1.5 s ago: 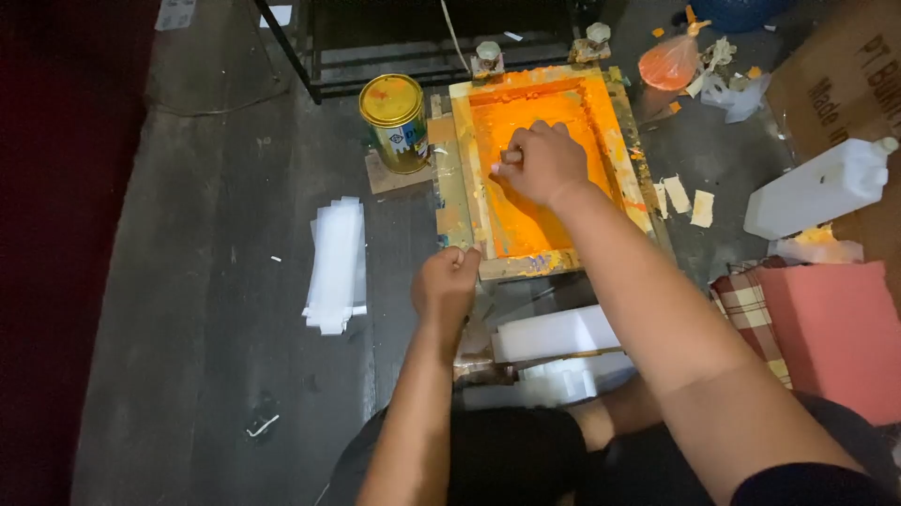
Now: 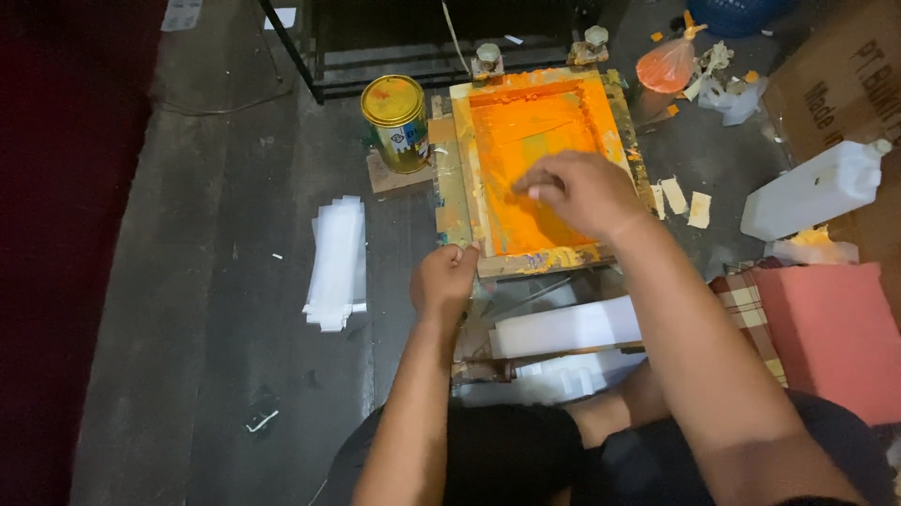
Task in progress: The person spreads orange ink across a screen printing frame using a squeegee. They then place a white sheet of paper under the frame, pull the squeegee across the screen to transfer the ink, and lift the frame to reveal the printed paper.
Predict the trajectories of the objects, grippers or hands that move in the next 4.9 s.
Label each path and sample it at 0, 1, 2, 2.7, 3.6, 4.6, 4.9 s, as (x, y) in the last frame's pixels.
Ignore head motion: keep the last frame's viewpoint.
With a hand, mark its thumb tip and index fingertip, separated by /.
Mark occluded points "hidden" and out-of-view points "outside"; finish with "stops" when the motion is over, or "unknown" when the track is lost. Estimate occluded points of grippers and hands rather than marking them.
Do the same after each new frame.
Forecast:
small wooden squeegee: (552, 183) (556, 213) (555, 155) (554, 198) (555, 160) (562, 202) (565, 224)
right hand: (533, 192)/(527, 189) (554, 226)/(539, 214) (565, 176)/(544, 153) (557, 214)/(539, 201) (565, 172)/(548, 157) (569, 213)/(552, 202) (570, 231)/(554, 226)

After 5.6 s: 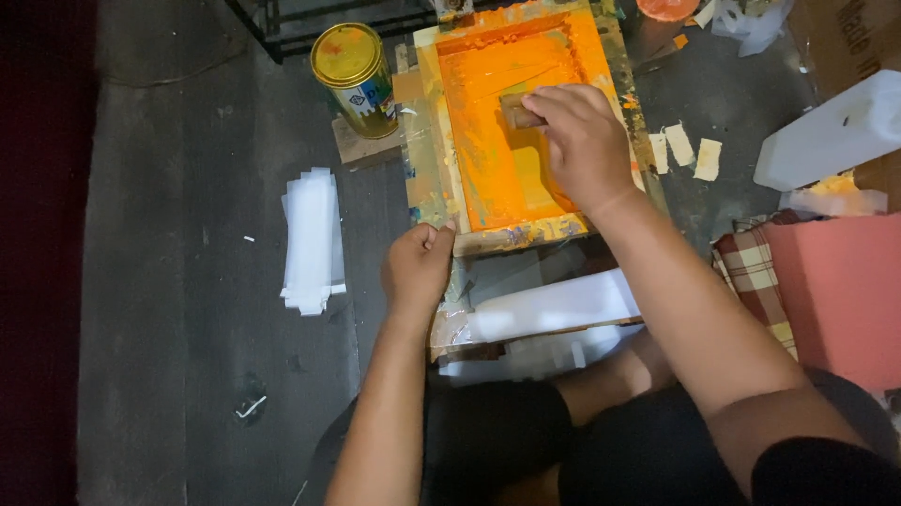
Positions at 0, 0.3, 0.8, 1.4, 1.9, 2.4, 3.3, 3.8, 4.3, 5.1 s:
small wooden squeegee: (534, 108) (536, 134) (543, 167) (542, 171) (537, 133) (540, 151) (527, 133) (531, 137) (535, 170) (523, 117)
right hand: (556, 128)/(527, 98) (538, 147)/(519, 135) (550, 179)/(530, 166) (548, 176)/(519, 167) (542, 149)/(527, 134) (546, 168)/(529, 153) (531, 147)/(515, 134) (531, 152)/(516, 143) (541, 187)/(527, 175) (541, 135)/(520, 114)

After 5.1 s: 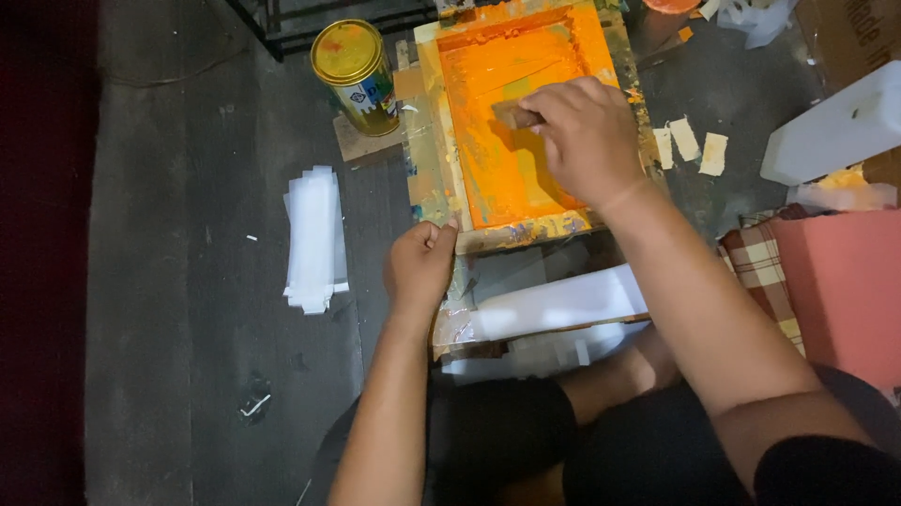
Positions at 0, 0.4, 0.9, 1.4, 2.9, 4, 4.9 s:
small wooden squeegee: (528, 111) (534, 136) (542, 177) (547, 196) (533, 152) (530, 107) (540, 156)
right hand: (546, 129)/(525, 108) (536, 151)/(521, 139) (542, 190)/(540, 183) (556, 212)/(548, 204) (525, 166)/(520, 155) (537, 132)/(518, 111) (533, 166)/(529, 157)

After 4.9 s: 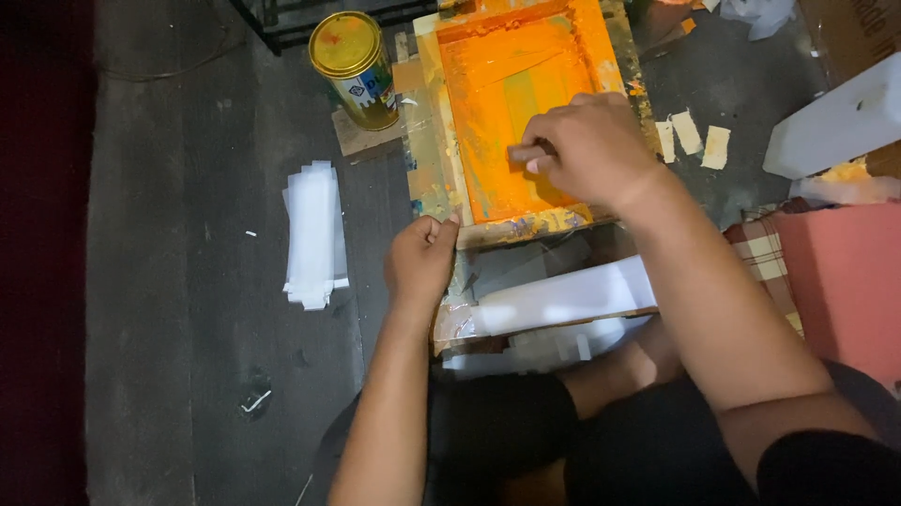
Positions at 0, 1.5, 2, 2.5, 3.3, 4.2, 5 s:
small wooden squeegee: (541, 150) (532, 133) (545, 190) (535, 165) (535, 130) (543, 188) (638, 211)
left hand: (453, 217)/(443, 253) (455, 218)/(446, 252) (452, 219)/(453, 246) (451, 219)/(452, 247) (466, 222)/(448, 251) (485, 262)/(452, 241) (489, 256)/(452, 245)
right hand: (533, 161)/(529, 152) (531, 151)/(515, 136) (537, 198)/(541, 202) (527, 160)/(524, 164) (531, 148)/(512, 125) (533, 194)/(523, 194) (669, 223)/(652, 191)

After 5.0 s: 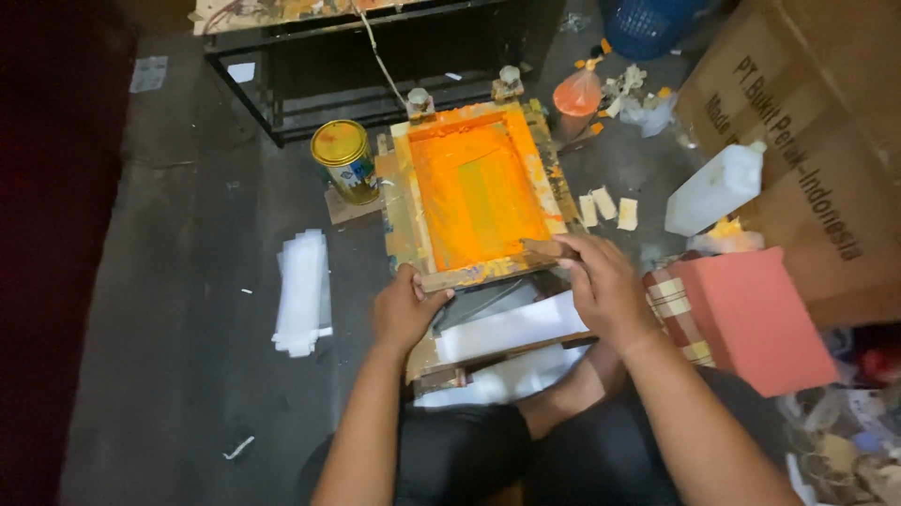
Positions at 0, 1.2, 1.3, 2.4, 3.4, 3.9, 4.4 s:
small wooden squeegee: (549, 252) (558, 250) (558, 248) (567, 179) (570, 168) (571, 182) (565, 214)
wooden printing screen with orange ink: (477, 194) (482, 195) (483, 196) (484, 168) (492, 155) (494, 165) (495, 180)
translucent white strip: hidden hidden hidden (501, 253) (482, 242) (517, 292) (458, 371)
left hand: (448, 294)/(419, 287) (432, 307)/(423, 291) (434, 308)/(423, 290) (428, 309)/(420, 281) (472, 288)/(477, 272) (457, 335)/(466, 325) (436, 364)/(442, 361)
right hand: (570, 259)/(557, 238) (559, 274)/(546, 252) (557, 273)/(546, 248) (562, 210)/(560, 179) (559, 195)/(563, 161) (562, 209)/(563, 176) (566, 238)/(548, 203)

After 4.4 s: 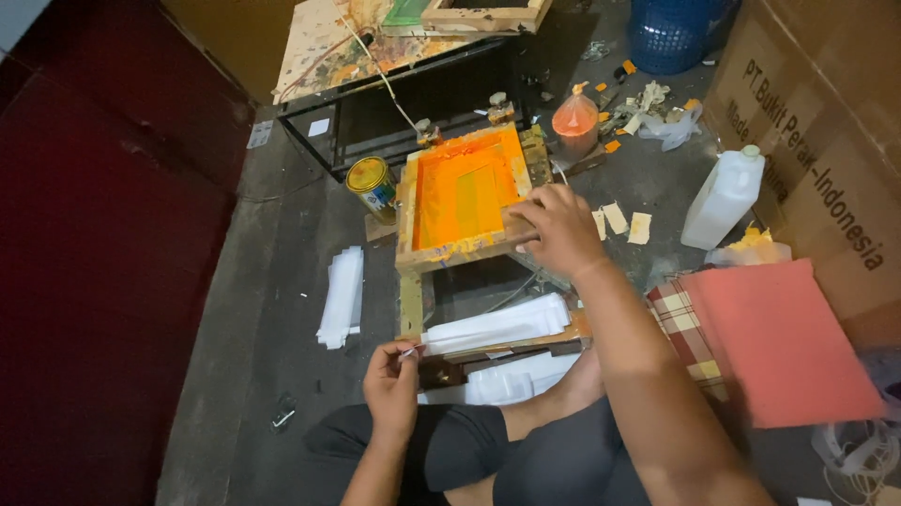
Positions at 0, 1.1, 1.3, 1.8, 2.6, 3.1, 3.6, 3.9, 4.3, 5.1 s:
small wooden squeegee: (524, 222) hidden hidden (531, 253) stops
translucent white strip: (411, 353) (443, 262) (453, 270) (472, 260) (465, 244) (484, 239) (481, 255) (479, 268) (481, 269) (418, 277)
left hand: (409, 352)/(413, 349) (419, 318)/(416, 312) (439, 315)/(434, 312) (439, 317)/(441, 319) (439, 307)/(440, 313) (454, 311)/(449, 301) (450, 316)/(433, 306) (445, 325)/(438, 319) (448, 330)/(445, 325) (391, 339)/(388, 336)
right hand: (526, 244)/(508, 213) (482, 252)/(483, 222) (490, 240)/(484, 233) (518, 225)/(514, 222) (481, 244)/(483, 244) (484, 223)/(486, 221) (495, 222)/(496, 204) (511, 213)/(511, 199) (510, 217)/(512, 204) (502, 227)/(499, 209)

